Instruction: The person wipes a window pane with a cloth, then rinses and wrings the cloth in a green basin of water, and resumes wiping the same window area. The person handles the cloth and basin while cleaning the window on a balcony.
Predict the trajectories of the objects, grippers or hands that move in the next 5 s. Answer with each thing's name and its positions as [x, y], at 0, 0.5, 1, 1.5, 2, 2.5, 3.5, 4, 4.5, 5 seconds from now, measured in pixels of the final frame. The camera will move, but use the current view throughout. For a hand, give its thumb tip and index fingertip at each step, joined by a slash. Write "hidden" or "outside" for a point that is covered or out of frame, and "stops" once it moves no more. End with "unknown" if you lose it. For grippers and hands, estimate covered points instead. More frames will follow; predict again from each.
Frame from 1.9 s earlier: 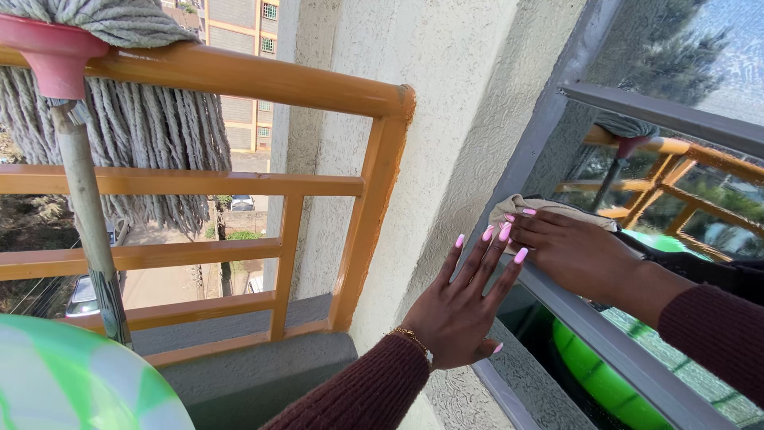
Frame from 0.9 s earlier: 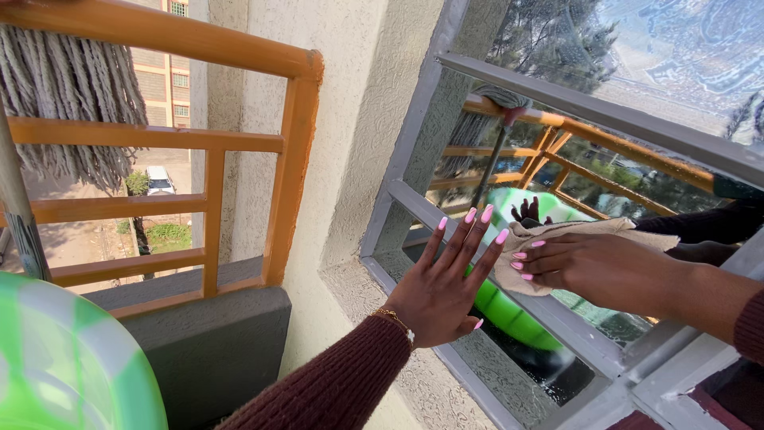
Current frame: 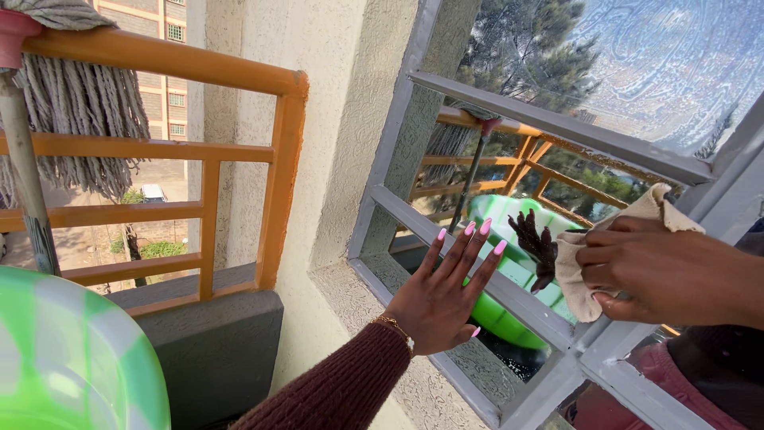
beige cleaning cloth: [609, 245] [584, 294] [593, 332] [657, 210] [598, 349] [624, 414] [624, 262] [614, 170] [664, 141] [697, 100]
left hand: [481, 332]/[495, 248] [515, 348]/[540, 258] [534, 346]/[554, 254] [525, 335]/[545, 245] [550, 346]/[570, 250] [573, 414]/[615, 295] [652, 143]/[650, 171] [643, 31]/[627, 74] [629, 21]/[604, 61] [664, 38]/[639, 67]
right hand: [606, 302]/[605, 288] [574, 351]/[558, 331] [635, 377]/[581, 371] [656, 271]/[637, 251] [610, 420]/[573, 388] [627, 387]/[613, 379] [687, 145]/[649, 155] [684, 127]/[658, 154] outside [761, 67]/outside

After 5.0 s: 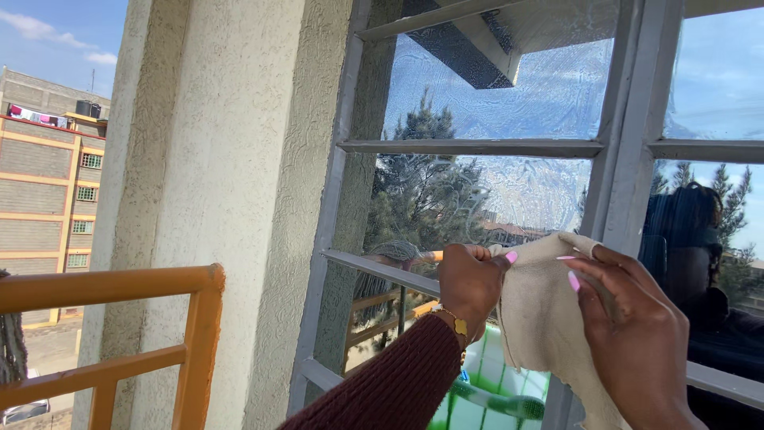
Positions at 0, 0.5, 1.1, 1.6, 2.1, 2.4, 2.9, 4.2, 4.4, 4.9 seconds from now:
beige cleaning cloth: [552, 311] [527, 302] [526, 304] [537, 278] [519, 274] [563, 251] [508, 204] [462, 197] [466, 207] [507, 211]
left hand: [514, 257]/[504, 279] [511, 264]/[486, 250] [506, 257]/[488, 239] [489, 244]/[469, 234] [470, 283]/[477, 242] [477, 302]/[501, 238] [488, 309]/[503, 230] [447, 314]/[455, 235] [445, 313]/[454, 234] [459, 311]/[467, 229]
right hand: [580, 291]/[573, 258] [545, 318]/[541, 297] [472, 343]/[504, 308] [473, 277]/[509, 245] [482, 302]/[477, 261] [507, 278]/[524, 237] [469, 261]/[459, 204] [428, 234]/[420, 185] [450, 261]/[432, 216] [489, 247]/[475, 204]

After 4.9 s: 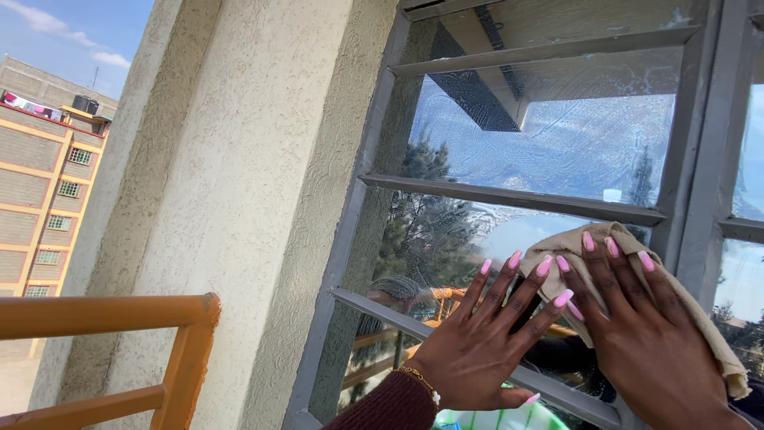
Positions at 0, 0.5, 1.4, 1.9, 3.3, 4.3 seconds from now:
beige cleaning cloth: [621, 281] [514, 241] [502, 234] [442, 249] [411, 212] [439, 221]
left hand: [539, 403]/[560, 297] [496, 387]/[503, 284] [447, 371]/[459, 276] [433, 366]/[440, 269] [403, 358]/[416, 269] [401, 380]/[410, 283]
right hand: [588, 323]/[575, 266] [502, 283]/[476, 239] [498, 277]/[468, 232] [417, 286]/[403, 251] [417, 256]/[387, 217] [436, 254]/[399, 230]

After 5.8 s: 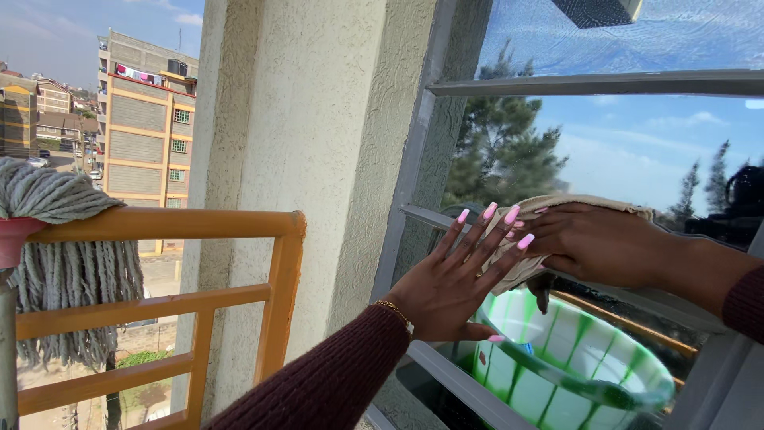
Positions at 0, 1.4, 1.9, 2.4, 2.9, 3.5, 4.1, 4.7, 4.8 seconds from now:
beige cleaning cloth: [555, 233] [705, 289] [726, 261] [681, 284] [717, 235] [608, 224] [632, 162] [526, 137] [512, 134]
left hand: [503, 342]/[520, 243] [691, 368]/[654, 237] [688, 225]/[647, 202] [727, 207]/[705, 178] [730, 199]/[713, 168] [567, 197]/[547, 137] [552, 210]/[581, 126] [509, 233]/[522, 138] [497, 235]/[508, 139]
right hand: [545, 267]/[522, 249] [653, 234]/[659, 255] [739, 183]/[692, 226] [746, 287]/outside [655, 286]/[677, 234] [576, 259]/[548, 219] [629, 187]/[621, 115] [526, 179]/[518, 126] [507, 178]/[496, 124]

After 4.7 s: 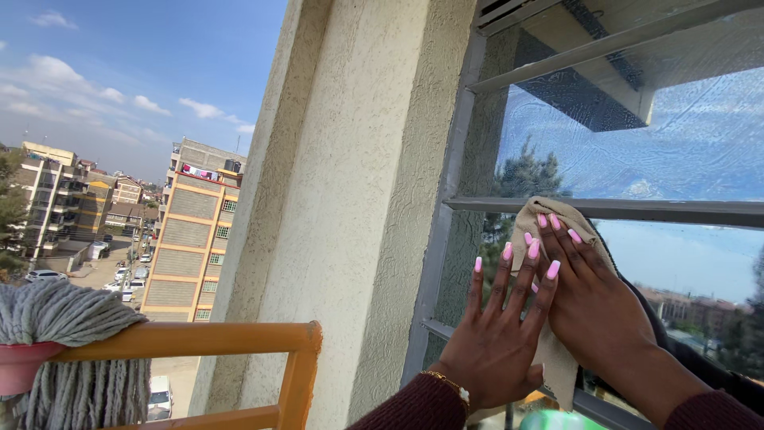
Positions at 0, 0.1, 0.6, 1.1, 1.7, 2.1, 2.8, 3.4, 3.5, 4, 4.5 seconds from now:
beige cleaning cloth: [552, 257] [536, 254] [527, 298] [672, 196] outside [707, 149] outside outside outside [713, 132] [759, 145]
left hand: [542, 369]/[546, 266] [528, 370]/[531, 266] [519, 365]/[518, 275] [611, 321]/[604, 199] outside/[690, 126] outside/[678, 123] [757, 300]/[744, 122] [755, 295]/[748, 110] [750, 289]/[744, 107] [729, 260]/[726, 81] [747, 223]/[740, 80]
right hand: [556, 302]/[542, 246] [535, 299]/[518, 243] [529, 344]/[510, 321] [682, 244]/[615, 192] outside [694, 208]/[648, 162] outside outside [762, 146]/outside [643, 195]/[621, 134] [731, 193]/[714, 187]

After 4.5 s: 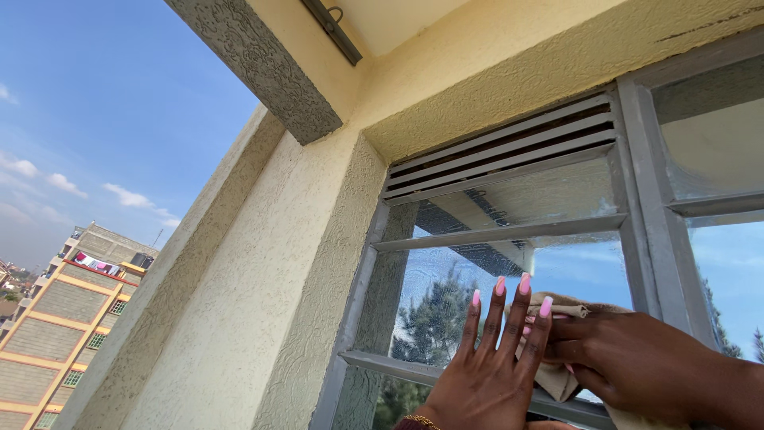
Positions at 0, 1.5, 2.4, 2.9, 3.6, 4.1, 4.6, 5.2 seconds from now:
beige cleaning cloth: [571, 340] [532, 320] [494, 301] [572, 239] [470, 276] [495, 301] [472, 260] [453, 318]
left hand: [569, 410]/[540, 302] [525, 400]/[456, 298] [514, 390]/[445, 297] [503, 389]/[441, 303] [491, 385]/[416, 310] [458, 380]/[408, 313] [476, 376]/[393, 307] [471, 382]/[393, 316]
right hand: [558, 379]/[551, 369] [528, 340]/[484, 302] [469, 313]/[436, 288] [555, 271]/[517, 250] [449, 293]/[423, 265] [504, 320]/[472, 302] [469, 268]/[433, 245] [444, 324]/[420, 321]

